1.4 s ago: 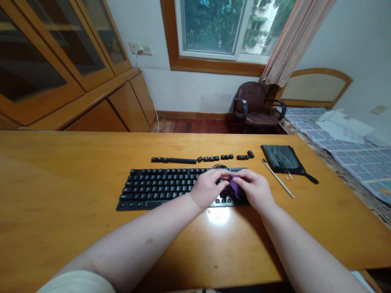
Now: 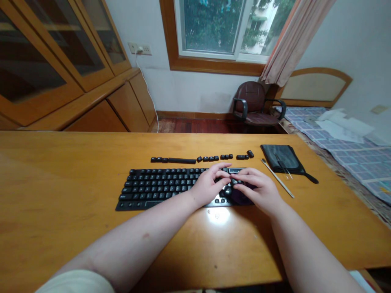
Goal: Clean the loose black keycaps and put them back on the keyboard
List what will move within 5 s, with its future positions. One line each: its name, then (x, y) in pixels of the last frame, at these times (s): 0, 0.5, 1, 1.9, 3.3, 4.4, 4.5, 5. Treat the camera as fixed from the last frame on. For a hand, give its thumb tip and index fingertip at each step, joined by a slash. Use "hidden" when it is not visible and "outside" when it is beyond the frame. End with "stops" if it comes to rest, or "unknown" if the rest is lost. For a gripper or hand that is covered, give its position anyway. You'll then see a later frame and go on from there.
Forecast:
purple cleaning cloth: (242, 190) (260, 203) (277, 215) (274, 214) (273, 215) (268, 171) (265, 165) (234, 185)
small square black keycap: (232, 177) (255, 181) (251, 190) (249, 193) (248, 194) hidden hidden hidden
long black keycap: (250, 153) (250, 153) (250, 153) (250, 153) (250, 153) (260, 146) (255, 144) (224, 165)
left hand: (229, 181)/(230, 165) (235, 212)/(237, 176) (236, 209)/(232, 169) (236, 208)/(231, 169) (235, 208)/(231, 170) (238, 205)/(231, 169) (235, 186)/(228, 165) (223, 165)/(222, 165)
right hand: (236, 185)/(230, 178) (256, 184)/(254, 180) (251, 193)/(248, 191) (252, 192)/(247, 193) (251, 194)/(248, 196) (257, 145)/(261, 146) (254, 143)/(255, 143) (226, 166)/(227, 164)

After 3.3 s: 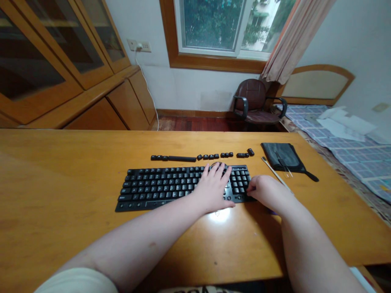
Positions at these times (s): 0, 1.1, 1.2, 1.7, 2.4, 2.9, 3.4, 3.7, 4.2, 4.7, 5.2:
purple cleaning cloth: (273, 212) (269, 169) (265, 163) (234, 183) (231, 188) (231, 173) (226, 171) (227, 175) (222, 176) (229, 174) (226, 176)
long black keycap: (250, 151) (261, 144) (256, 142) (224, 163) (222, 168) (220, 167) (217, 165) (217, 165) (214, 160) (219, 164) (217, 164)
left hand: (235, 205)/(232, 168) (238, 203)/(231, 167) (235, 184)/(229, 163) (223, 163)/(223, 163) (222, 163)/(225, 169) (222, 163)/(225, 167) (220, 161)/(223, 162) (221, 163)/(222, 166) (217, 158)/(217, 159) (222, 161)/(224, 163) (223, 163)/(227, 163)
right hand: (251, 192)/(248, 194) (258, 143)/(261, 144) (254, 141)/(255, 141) (227, 164)/(227, 162) (228, 166)/(226, 162) (231, 162)/(232, 160) (221, 174)/(220, 164) (224, 172)/(221, 167) (226, 172)/(222, 165) (232, 163)/(228, 162) (227, 167)/(228, 163)

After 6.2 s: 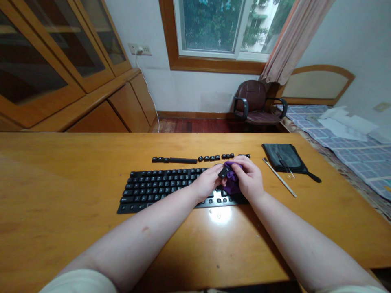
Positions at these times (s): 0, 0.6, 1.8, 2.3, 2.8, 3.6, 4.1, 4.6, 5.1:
purple cleaning cloth: (232, 177) (228, 179) (223, 173) (234, 178) (233, 178) (289, 203) (284, 210) (282, 209) (268, 193)
long black keycap: (224, 172) (223, 173) (224, 167) (223, 171) (222, 171) (264, 184) (256, 194) stops
left hand: (226, 167)/(227, 175) (227, 168)/(228, 174) (223, 165)/(226, 170) (226, 168)/(225, 173) (221, 166)/(220, 175) (240, 212)/(237, 172) (235, 210)/(231, 167) stops
right hand: (233, 165)/(228, 164) (229, 171)/(224, 170) (225, 183)/(216, 178) (242, 161)/(238, 166) (221, 181)/(223, 160) (265, 190)/(264, 179) (262, 198)/(257, 190) stops

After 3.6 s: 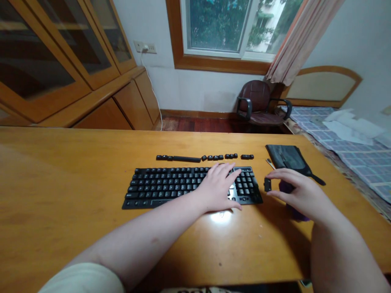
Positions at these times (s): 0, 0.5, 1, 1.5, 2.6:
purple cleaning cloth: (293, 205) (287, 212) (285, 210) (272, 194) (286, 211)
long black keycap: (268, 185) (259, 194) stops
left hand: (243, 212)/(241, 172) (238, 210)/(234, 167) stops
right hand: (269, 191)/(268, 180) (265, 199)/(260, 190) stops

